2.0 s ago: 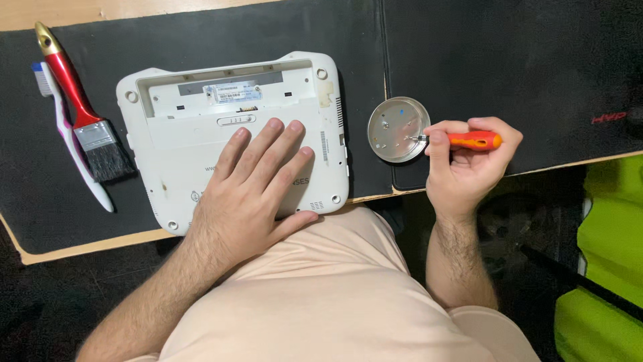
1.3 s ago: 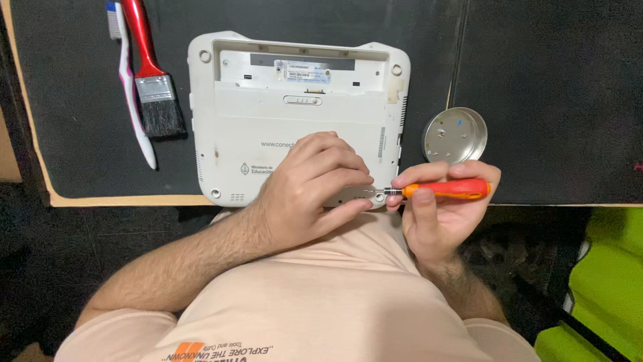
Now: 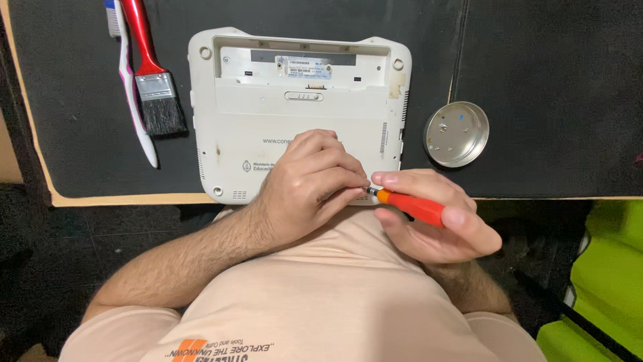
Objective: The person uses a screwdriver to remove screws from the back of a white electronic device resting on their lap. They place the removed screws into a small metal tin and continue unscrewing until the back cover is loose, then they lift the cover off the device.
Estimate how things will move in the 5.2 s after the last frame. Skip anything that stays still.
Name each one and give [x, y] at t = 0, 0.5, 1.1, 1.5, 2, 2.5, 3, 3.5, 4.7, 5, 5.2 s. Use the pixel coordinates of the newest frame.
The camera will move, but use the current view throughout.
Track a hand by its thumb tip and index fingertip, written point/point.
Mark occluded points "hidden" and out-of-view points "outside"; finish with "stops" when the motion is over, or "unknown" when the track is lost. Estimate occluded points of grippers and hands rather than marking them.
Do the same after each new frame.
red and orange screwdriver: [407, 203] [426, 204] [419, 206] [414, 204] [416, 202] [412, 199] [409, 200] [410, 198] [408, 208] stops
tiny metal screw: hidden [368, 189] [381, 192] [381, 191] [382, 190] [381, 191] [380, 190] [380, 190] hidden hidden hidden
left hand: [366, 185]/[363, 183] [368, 189]/[364, 173] [372, 186]/[363, 185] [372, 189]/[362, 185] [373, 188]/[364, 184] [373, 190]/[366, 184] [372, 185]/[365, 183] [372, 185]/[365, 182] [413, 216]/[394, 190] [397, 210]/[396, 201] [401, 208]/[399, 199]
right hand: [377, 211]/[454, 214] [399, 207]/[479, 213] [403, 205]/[461, 214] [397, 203]/[450, 213] [399, 200]/[452, 206] [396, 199]/[444, 203] [396, 197]/[437, 207] [394, 196]/[441, 205] [393, 206]/[423, 214] [398, 219]/[421, 223] [396, 225]/[425, 197]

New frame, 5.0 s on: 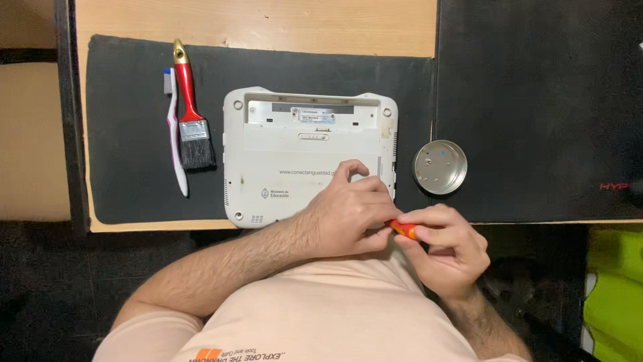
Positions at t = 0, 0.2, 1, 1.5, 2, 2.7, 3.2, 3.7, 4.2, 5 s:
red and orange screwdriver: [402, 228] [401, 229] [401, 228] [401, 227] [398, 230] [404, 230] [403, 229] [404, 230] [401, 228] [488, 198]
left hand: [394, 228]/[392, 221] [397, 227]/[395, 219] [398, 228]/[405, 223] [400, 229]/[395, 221] [397, 229]/[399, 224] [401, 229]/[390, 226] [403, 232]/[402, 222] [401, 228]/[399, 222] [395, 227]/[389, 223] [349, 214]/[343, 202]
right hand: [394, 232]/[413, 234] [393, 238]/[414, 212] [404, 234]/[408, 227] [394, 240]/[415, 228] [402, 236]/[407, 232] [399, 236]/[407, 225] [392, 241]/[417, 232] [388, 239]/[413, 228] [392, 232]/[408, 224] [486, 200]/[496, 191]

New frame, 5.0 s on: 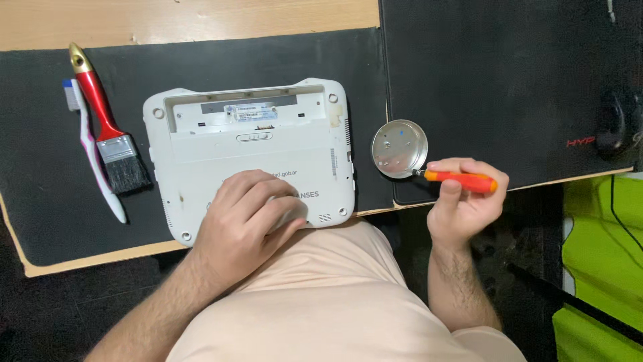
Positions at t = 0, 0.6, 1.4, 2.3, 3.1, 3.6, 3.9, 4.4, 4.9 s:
red and orange screwdriver: [452, 178] [440, 169] [439, 171] [233, 200] [222, 219] [195, 236] [196, 235] [168, 243] [160, 247]
tiny metal screw: hidden hidden [393, 166] [193, 230] [190, 233] [181, 238] [180, 238] [143, 254] [140, 257]
left hand: [308, 217]/[299, 205] [279, 221]/[268, 213] [218, 245]/[177, 216] [190, 234]/[182, 232] [194, 228]/[192, 233] [192, 229]/[189, 234] [192, 228]/[189, 233] [182, 253]/[155, 238] [175, 257]/[149, 238]
right hand: [450, 182]/[461, 168] [424, 163]/[447, 157] [433, 168]/[457, 161] [225, 205]/[241, 172] [211, 229]/[221, 196] [200, 246]/[197, 228] [205, 241]/[187, 221] [182, 247]/[150, 229] [174, 249]/[139, 234]

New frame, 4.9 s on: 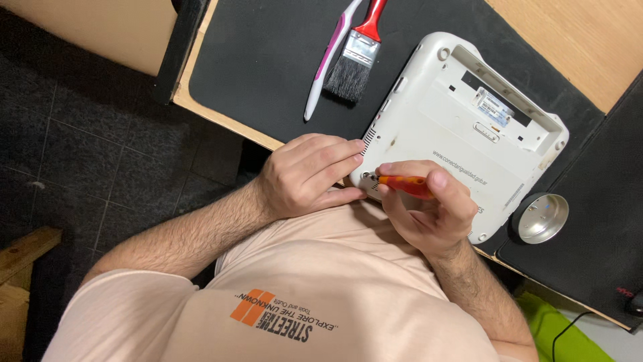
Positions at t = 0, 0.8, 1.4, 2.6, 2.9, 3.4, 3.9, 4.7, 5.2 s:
red and orange screwdriver: [400, 183] [398, 183] [393, 192] [400, 204] [400, 206] [388, 201] [394, 204] [391, 207] [398, 207]
left hand: [370, 192]/[363, 159] [370, 193]/[364, 160] [398, 198]/[384, 175] [396, 194]/[393, 186] [398, 197]/[397, 190] [395, 196]/[388, 186] [400, 203]/[390, 191] [398, 208]/[392, 189] [398, 192]/[385, 194]
right hand: [382, 186]/[429, 168] [381, 184]/[415, 170] [380, 193]/[399, 197] [391, 229]/[403, 209] [379, 219]/[405, 203] [388, 214]/[398, 202] [380, 212]/[403, 197] [371, 209]/[395, 199] [378, 221]/[400, 195]

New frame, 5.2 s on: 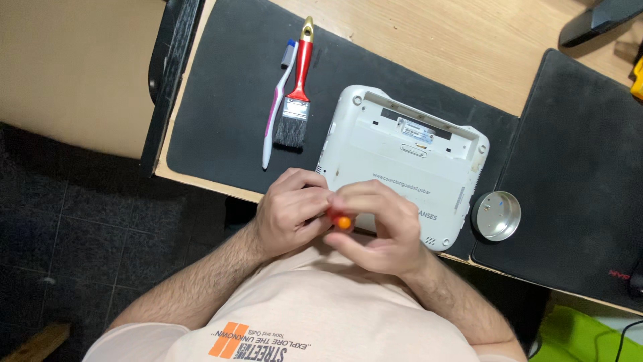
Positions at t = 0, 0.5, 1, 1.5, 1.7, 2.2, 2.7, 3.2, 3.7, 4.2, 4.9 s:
red and orange screwdriver: [340, 218] [335, 217] [337, 212] [332, 214] [328, 218] [369, 211] [566, 251] [554, 236] [550, 230] [525, 232] [410, 198]
tiny metal screw: hidden hidden hidden hidden hidden hidden hidden hidden [515, 212] [466, 223] [367, 210]
left hand: [341, 207]/[333, 211] [338, 208]/[337, 200] [338, 210]/[335, 196] [335, 204]/[336, 202] [331, 226]/[339, 202] [338, 201]/[335, 198] [386, 221]/[382, 193] [379, 218]/[375, 190] [380, 215]/[377, 188] [348, 186]/[355, 179] [366, 211]/[363, 208]
right hand: [320, 232]/[332, 206] [332, 229]/[347, 214] [339, 223]/[358, 208] [329, 222]/[333, 208] [324, 222]/[319, 201] [359, 218]/[361, 197] [554, 249]/[611, 259] [544, 228]/[590, 249] [539, 222]/[582, 240] [518, 233]/[574, 233] [397, 205]/[441, 190]

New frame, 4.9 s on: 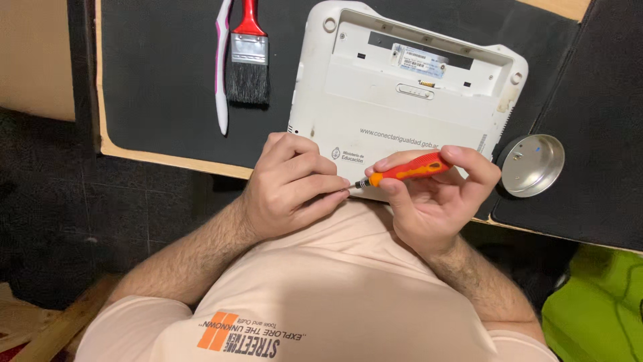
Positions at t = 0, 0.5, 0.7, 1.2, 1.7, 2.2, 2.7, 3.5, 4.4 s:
red and orange screwdriver: [404, 171] [400, 187] [400, 188] [394, 194] [386, 197] [369, 202] stops
tiny metal screw: [348, 188] [346, 188] [346, 188] [345, 188] [341, 190] [329, 190] stops
left hand: [350, 188]/[344, 184] [349, 187]/[341, 186] [349, 187]/[343, 185] [349, 185]/[343, 184] [346, 195]/[338, 178] [332, 202]/[327, 179] [324, 203]/[325, 177] [330, 200]/[327, 179] [331, 201]/[327, 178]
right hand: [387, 181]/[447, 158] [384, 195]/[452, 184] [382, 195]/[451, 187] [378, 197]/[441, 197] [375, 203]/[427, 208] [356, 206]/[392, 216] [351, 206]/[377, 217] [360, 204]/[380, 218] [359, 205]/[383, 218]

